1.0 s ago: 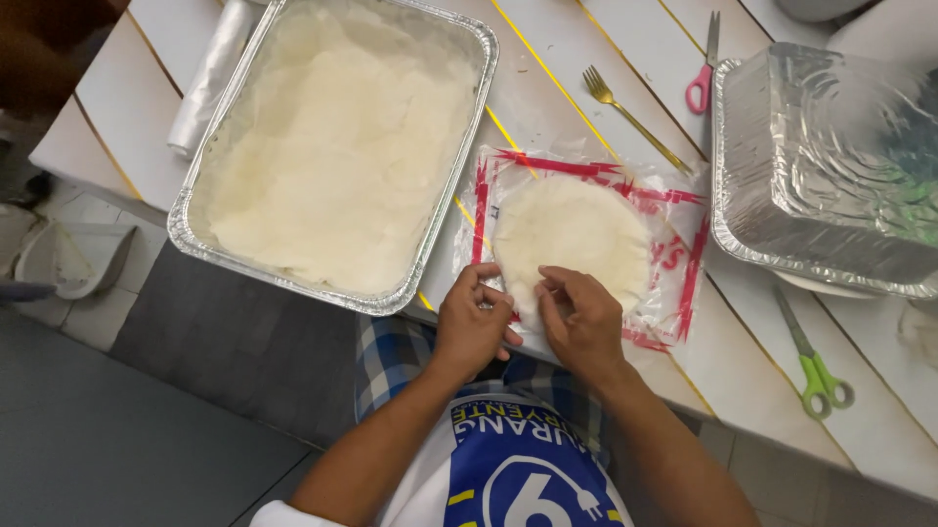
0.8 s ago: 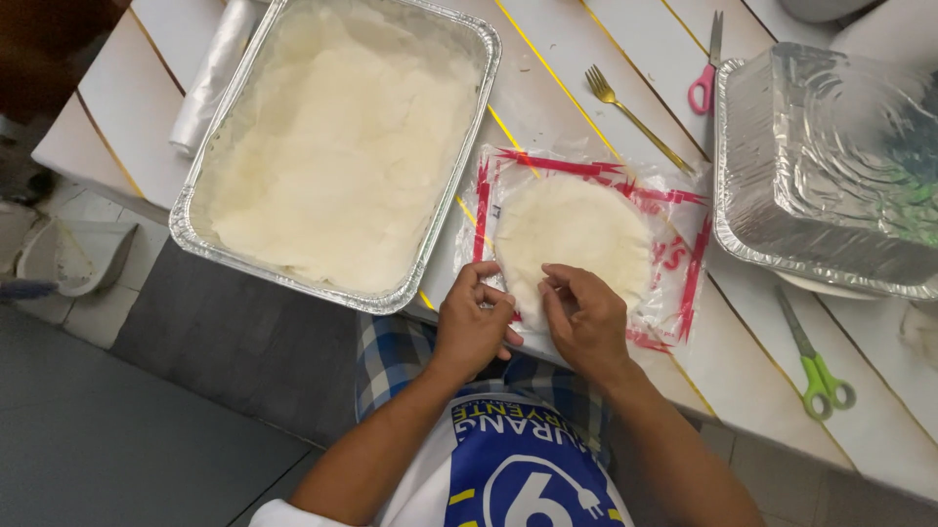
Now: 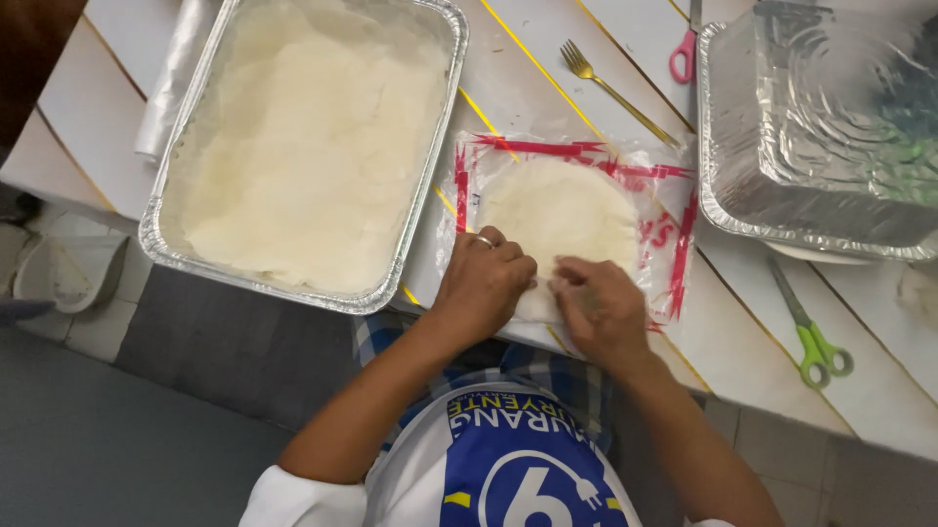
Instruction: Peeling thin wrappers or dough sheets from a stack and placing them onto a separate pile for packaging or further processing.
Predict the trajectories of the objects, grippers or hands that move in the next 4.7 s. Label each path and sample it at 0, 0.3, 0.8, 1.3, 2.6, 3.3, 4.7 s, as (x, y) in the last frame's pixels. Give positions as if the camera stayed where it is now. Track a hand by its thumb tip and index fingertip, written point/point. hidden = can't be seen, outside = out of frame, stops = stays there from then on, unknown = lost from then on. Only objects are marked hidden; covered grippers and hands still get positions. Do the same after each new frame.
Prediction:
left hand: (535, 278)/(526, 278) (528, 280)/(528, 274) (532, 282)/(532, 279) (524, 274)/(529, 274) (529, 276)/(532, 272) (547, 282)/(545, 275) (515, 283)/(517, 245)
right hand: (555, 284)/(561, 263) (573, 307)/(592, 277) (564, 293)/(568, 294) (573, 295)/(578, 293) (596, 275)/(595, 273) (605, 288)/(610, 267) (569, 283)/(570, 247)

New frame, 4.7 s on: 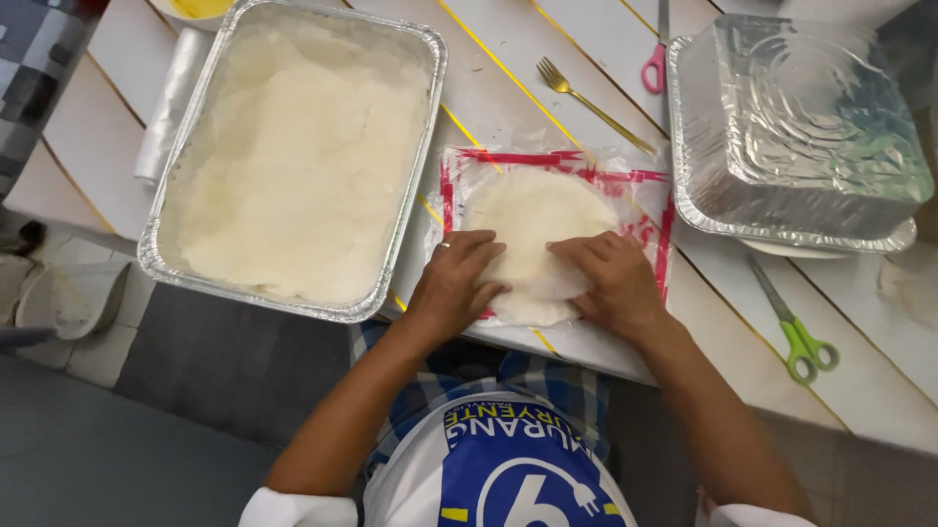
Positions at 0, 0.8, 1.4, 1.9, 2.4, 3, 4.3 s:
left hand: (504, 286)/(503, 249) (503, 249)/(501, 248) (501, 267)/(505, 234) (492, 258)/(493, 246) (494, 276)/(479, 208) (485, 273)/(460, 208) (491, 254)/(493, 246)
right hand: (556, 285)/(554, 250) (550, 257)/(549, 254) (521, 265)/(521, 250) (542, 271)/(526, 252) (554, 269)/(529, 246) (538, 268)/(520, 246) (548, 270)/(535, 249)

